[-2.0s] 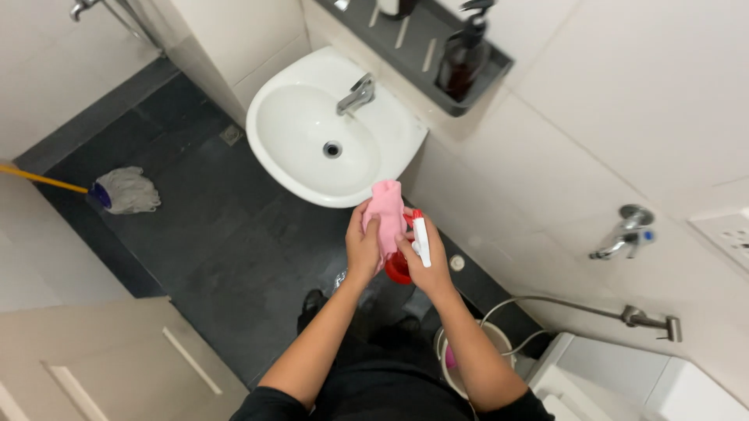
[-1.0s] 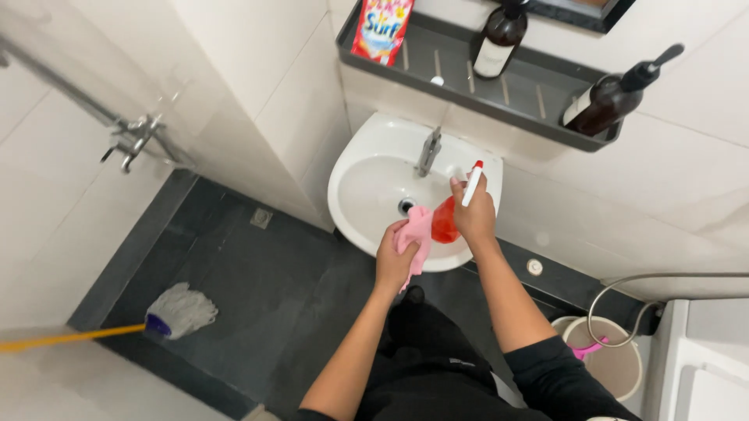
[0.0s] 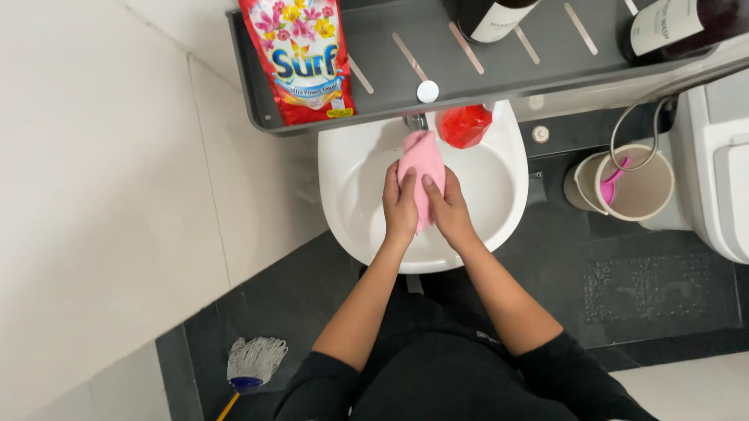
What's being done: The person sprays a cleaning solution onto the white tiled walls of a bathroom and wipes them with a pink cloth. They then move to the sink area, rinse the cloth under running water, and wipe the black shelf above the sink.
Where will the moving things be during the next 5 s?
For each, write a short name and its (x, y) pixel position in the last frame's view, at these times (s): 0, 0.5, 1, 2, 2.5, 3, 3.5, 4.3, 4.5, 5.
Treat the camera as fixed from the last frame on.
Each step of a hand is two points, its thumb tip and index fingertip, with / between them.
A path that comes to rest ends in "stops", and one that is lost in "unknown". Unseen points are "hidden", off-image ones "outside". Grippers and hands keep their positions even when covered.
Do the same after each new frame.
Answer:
pink cloth: (421, 173) (415, 174) (417, 168) (403, 183) (398, 217) (419, 172) (426, 165) (439, 154) (447, 155) (505, 157)
dark brown pump bottle with white label: (679, 26) (679, 26) (679, 26) (679, 26) (679, 26) (679, 26) (679, 26) (679, 26) (679, 26) (659, 6)
left hand: (411, 173)/(407, 159) (411, 176)/(399, 164) (401, 165)/(405, 164) (388, 180)/(380, 180) (369, 211)/(360, 199) (346, 199)/(347, 183) (430, 200)/(422, 174) (426, 140)/(440, 132) (452, 137)/(449, 128) (532, 136)/(521, 107)
right hand: (429, 180)/(436, 165) (417, 183)/(420, 169) (420, 179)/(423, 166) (404, 199)/(415, 169) (423, 231)/(430, 224) (512, 185)/(514, 178) (439, 187)/(431, 168) (499, 150)/(498, 129) (585, 79)/(640, 49) (582, 37)/outside

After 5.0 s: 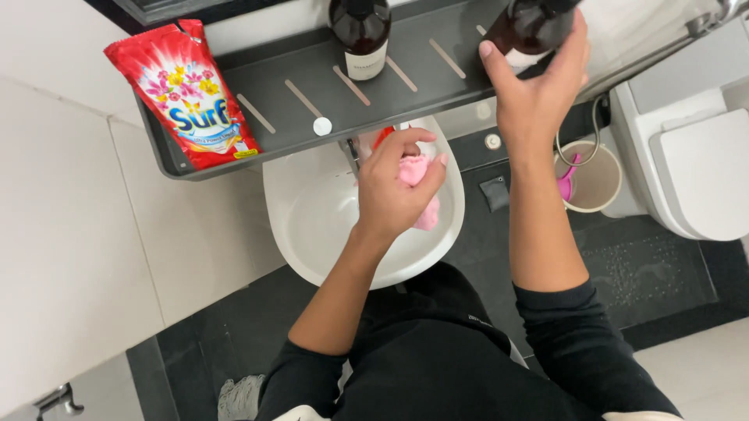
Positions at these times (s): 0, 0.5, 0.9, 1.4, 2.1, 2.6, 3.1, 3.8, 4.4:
pink cloth: (418, 187) (348, 240) (331, 264) (279, 251) (252, 246) (264, 254) (260, 258) (295, 284) (351, 268)
dark brown pump bottle with white label: (529, 29) (299, 208) (270, 242) (212, 230) (218, 207) (264, 198) stops
dark brown pump bottle with white label: (362, 35) (362, 35) (318, 46) (285, 225) (270, 193) (290, 186) stops
red Surf detergent pouch: (187, 99) (187, 99) (187, 99) (187, 99) (187, 99) (187, 99) (189, 118) (320, 215) (302, 230)
left hand: (441, 163)/(425, 136) (360, 204)/(313, 170) (336, 228)/(291, 203) (280, 221)/(240, 199) (278, 192)/(245, 183) (264, 224)/(220, 203) (252, 230)/(233, 215) (294, 254)/(286, 246) (339, 224)/(330, 227)
right hand: (482, 56)/(569, 10) (365, 188)/(378, 120) (300, 87)/(343, 21) (292, 249)/(295, 201) (275, 191)/(286, 165) (283, 263)/(282, 235) (200, 128)/(237, 81) (341, 207)/(343, 203) (361, 272)/(351, 257)

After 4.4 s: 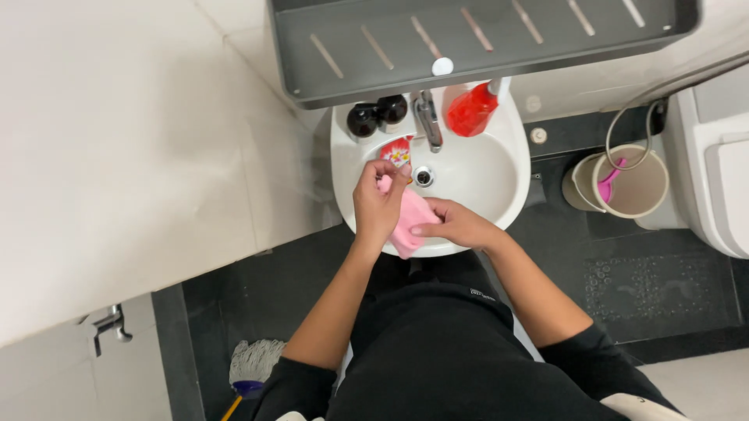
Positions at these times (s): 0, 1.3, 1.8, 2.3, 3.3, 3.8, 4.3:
pink cloth: (410, 219) (412, 212) (416, 209) (423, 210) (397, 227) (509, 258) (491, 230)
red spray bottle with white trigger head: (472, 110) (472, 110) (472, 110) (472, 110) (483, 174) (622, 202) (610, 208)
small round white cap: (442, 67) (429, 20) (517, 85) (488, 104) hidden hidden hidden
left hand: (407, 168)/(395, 172) (420, 181)/(411, 178) (425, 178)/(415, 175) (432, 182)/(422, 177) (475, 214)/(441, 156) (548, 266)/(523, 176) (527, 215)/(504, 172)
right hand: (419, 225)/(406, 210) (432, 41)/(449, 31) (514, 75)/(511, 72) (483, 105)/(486, 99) (469, 161)/(500, 114) (596, 157)/(585, 128) (563, 161)/(554, 145)

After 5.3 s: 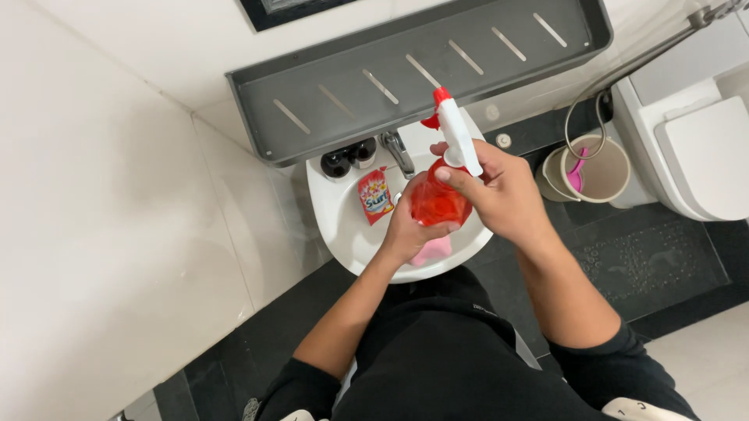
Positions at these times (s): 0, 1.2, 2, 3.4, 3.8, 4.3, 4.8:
pink cloth: (433, 249) (411, 230) (422, 214) (506, 41) (327, 88) (386, 95) (520, 77)
red spray bottle with white trigger head: (442, 187) (466, 207) (399, 181) stops
left hand: (455, 230)/(438, 177) (419, 189)/(413, 173) (435, 208)/(429, 185) (279, 162)/(253, 140) (315, 176)/(285, 159) (404, 179)/(388, 152) (432, 155)/(435, 141)
right hand: (443, 174)/(438, 153) (437, 197)/(418, 161) (450, 131)/(475, 121) (478, 70)/(493, 49) (347, 121)/(333, 94) (396, 119)/(400, 89) (530, 47)/(540, 62)

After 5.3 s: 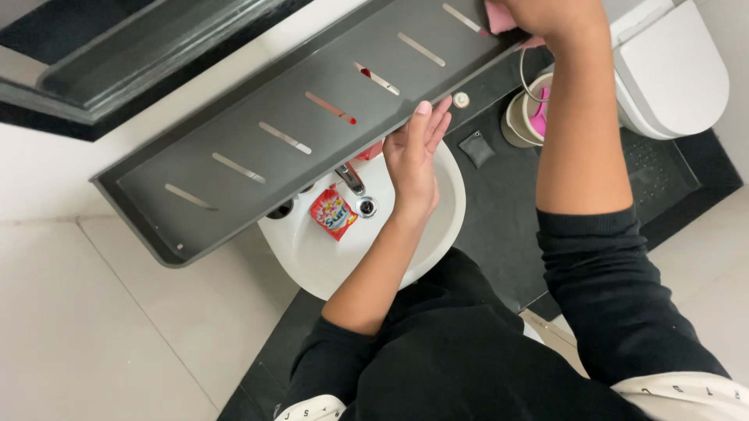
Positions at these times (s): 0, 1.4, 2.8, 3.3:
pink cloth: (500, 16) (478, 69) (161, 150) (177, 138)
left hand: (422, 108)/(434, 94) (270, 211)/(293, 141) (163, 250)/(148, 184) (192, 253)/(156, 194)
right hand: outside/(499, 7) (454, 91)/(443, 86) (165, 214)/(120, 144) (174, 191)/(134, 107)

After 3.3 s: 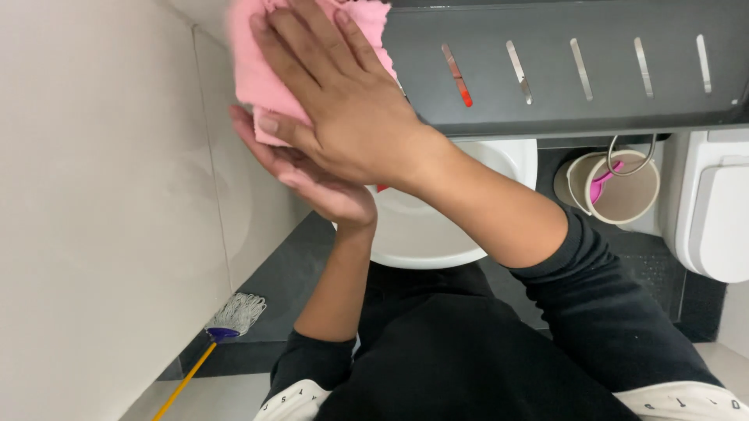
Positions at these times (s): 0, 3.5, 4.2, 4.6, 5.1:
pink cloth: (293, 64) (527, 37) (368, 32) (332, 38) (419, 115)
left hand: (277, 183)/(246, 119) (402, 128)/(377, 86) (398, 136)/(391, 93) (334, 151)/(315, 113) (317, 176)/(312, 142)
right hand: (274, 117)/(263, 23) outside/(542, 3) outside/(370, 5) (308, 80)/(315, 44) (405, 154)/(401, 132)

